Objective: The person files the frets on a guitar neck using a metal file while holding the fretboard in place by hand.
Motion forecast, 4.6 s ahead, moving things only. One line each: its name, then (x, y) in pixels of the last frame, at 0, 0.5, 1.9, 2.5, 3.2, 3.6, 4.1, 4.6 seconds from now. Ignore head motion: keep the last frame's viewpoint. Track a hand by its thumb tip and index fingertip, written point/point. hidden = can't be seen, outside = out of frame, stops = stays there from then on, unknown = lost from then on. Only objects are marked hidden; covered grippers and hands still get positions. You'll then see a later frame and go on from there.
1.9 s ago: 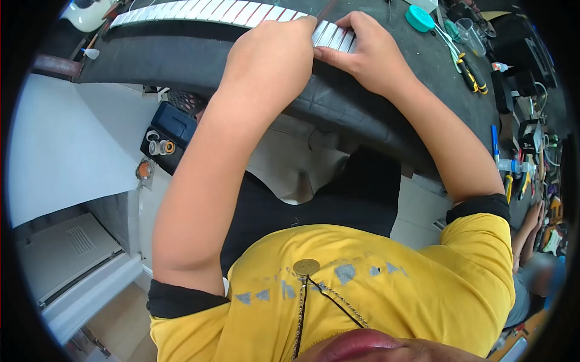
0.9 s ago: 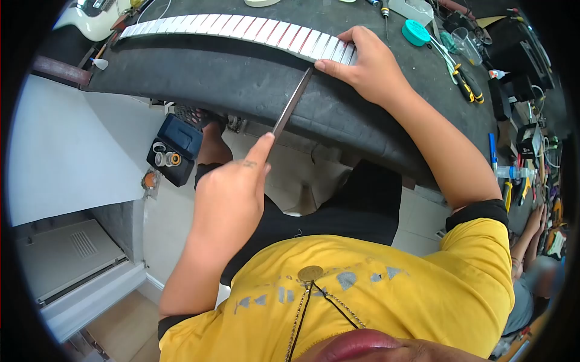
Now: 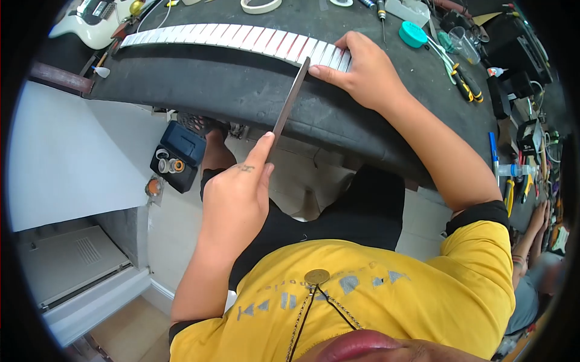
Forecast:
long metal file: (286, 108) (289, 103) (320, 40) (323, 36) (252, 135) (254, 143) (253, 138) (286, 123)
guitar neck with white-taped fretboard: (240, 37) (241, 38) (243, 37) (245, 37) (243, 37) (233, 41) (241, 41) (252, 45)
left hand: (266, 157)/(271, 126) (267, 155)/(273, 125) (302, 68)/(303, 49) (304, 63)/(308, 48) (246, 196)/(240, 162) (246, 197)/(240, 166) (249, 195)/(239, 162) (262, 186)/(264, 154)
right hand: (314, 70)/(342, 49) (312, 68)/(343, 49) (313, 73)/(342, 51) (314, 74)/(341, 51) (316, 77)/(341, 50) (323, 81)/(335, 46) (326, 87)/(348, 60) (328, 87)/(353, 64)

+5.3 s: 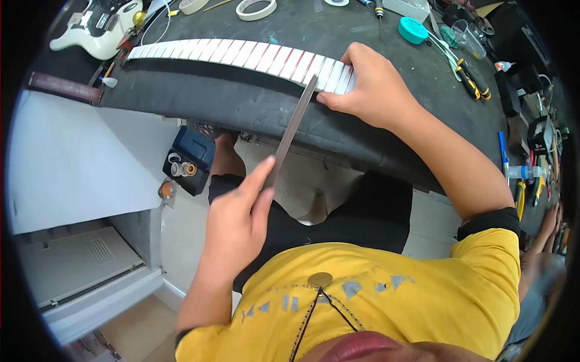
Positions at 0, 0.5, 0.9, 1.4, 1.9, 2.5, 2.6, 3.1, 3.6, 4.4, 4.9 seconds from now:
long metal file: (290, 132) (301, 107) (330, 52) (329, 54) (274, 151) (320, 49) (320, 49) (324, 47) (321, 50) (284, 131) (285, 131)
left hand: (272, 185)/(275, 151) (274, 162)/(282, 129) (312, 85)/(316, 64) (310, 89)/(316, 68) (259, 210)/(259, 171) (296, 90)/(302, 66) (295, 86)/(303, 62) (297, 80)/(306, 58) (301, 82)/(305, 60) (265, 196)/(269, 153) (264, 184)/(271, 145)

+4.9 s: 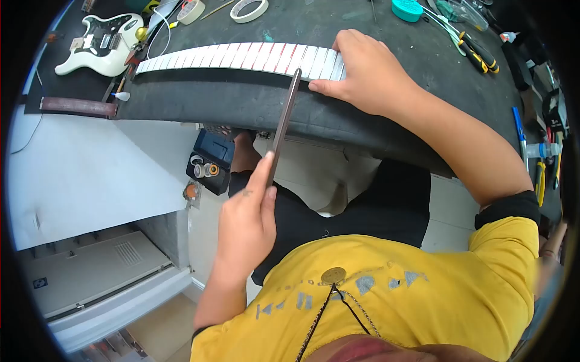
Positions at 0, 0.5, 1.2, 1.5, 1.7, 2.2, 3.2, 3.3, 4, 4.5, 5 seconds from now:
long metal file: (284, 125) (288, 99) (283, 125) (308, 42) (283, 127) (286, 108) (303, 50) (281, 123) (282, 122) (306, 60) (314, 45)
left hand: (269, 178)/(271, 139) (272, 159)/(275, 122) (269, 191)/(270, 152) (291, 79)/(294, 55) (268, 183)/(270, 145) (273, 165)/(275, 125) (287, 88)/(289, 65) (267, 179)/(268, 145) (265, 184)/(266, 151) (296, 98)/(297, 77) (301, 81)/(301, 57)
right hand: (316, 82)/(342, 53) (316, 83)/(342, 54) (317, 82)/(341, 54) (317, 83)/(341, 53) (316, 82)/(341, 52) (317, 82)/(341, 52) (317, 82)/(344, 55) (316, 82)/(343, 54) (323, 87)/(350, 58) stops

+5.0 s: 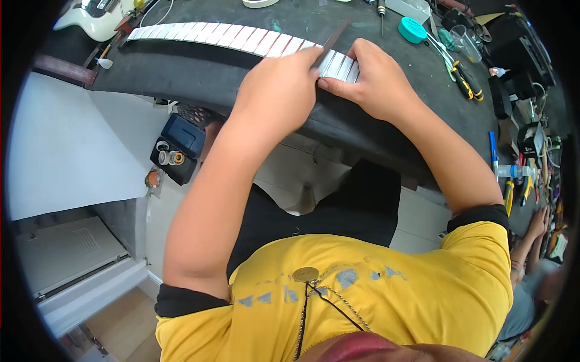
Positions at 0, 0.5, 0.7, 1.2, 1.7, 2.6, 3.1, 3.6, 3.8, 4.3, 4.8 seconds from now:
long metal file: (330, 43) (332, 40) (297, 94) (318, 61) (332, 40) (295, 95) (287, 112) (290, 108) (307, 76) (293, 102) (280, 135)
left hand: (309, 74)/(313, 52) (311, 70)/(317, 52) (272, 147)/(281, 111) (293, 105)/(300, 79) (307, 74)/(315, 53) (265, 156)/(274, 123) (260, 174)/(270, 138) (260, 174)/(271, 137) (281, 125)/(290, 94) (262, 163)/(273, 127) (255, 198)/(259, 163)

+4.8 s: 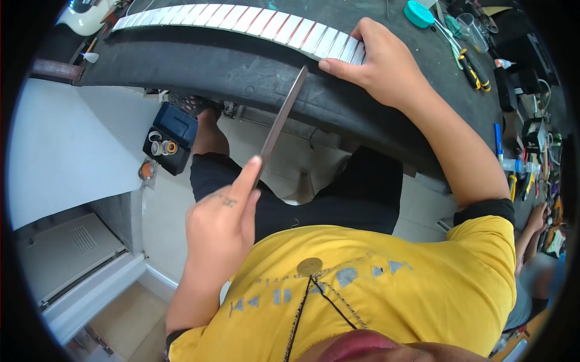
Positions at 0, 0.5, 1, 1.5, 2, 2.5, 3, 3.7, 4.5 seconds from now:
long metal file: (279, 123) (315, 48) (300, 75) (286, 100) (288, 104) (255, 112) (284, 84) (321, 23) (280, 89)
left hand: (252, 194)/(256, 155) (292, 102)/(299, 70) (263, 147)/(276, 107) (260, 166)/(271, 119) (262, 178)/(269, 134) (241, 194)/(235, 153) (248, 175)/(265, 121) (288, 65)/(301, 33) (252, 161)/(262, 118)

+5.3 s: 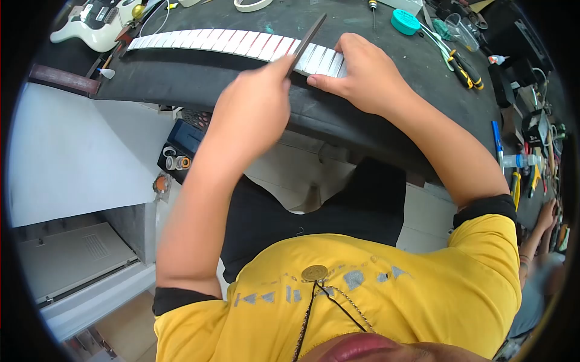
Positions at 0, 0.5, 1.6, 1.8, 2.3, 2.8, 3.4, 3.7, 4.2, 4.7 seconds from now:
long metal file: (303, 47) (292, 67) (289, 73) (309, 39) (307, 40) (298, 53) (248, 126) (261, 112) (299, 43) (306, 38)
left hand: (284, 82)/(289, 63) (268, 113)/(275, 83) (260, 125)/(271, 91) (291, 70)/(296, 49) (289, 74)/(293, 53) (277, 91)/(284, 65) (231, 198)/(232, 160) (242, 173)/(245, 139) (281, 76)/(286, 59) (292, 57)/(296, 39)

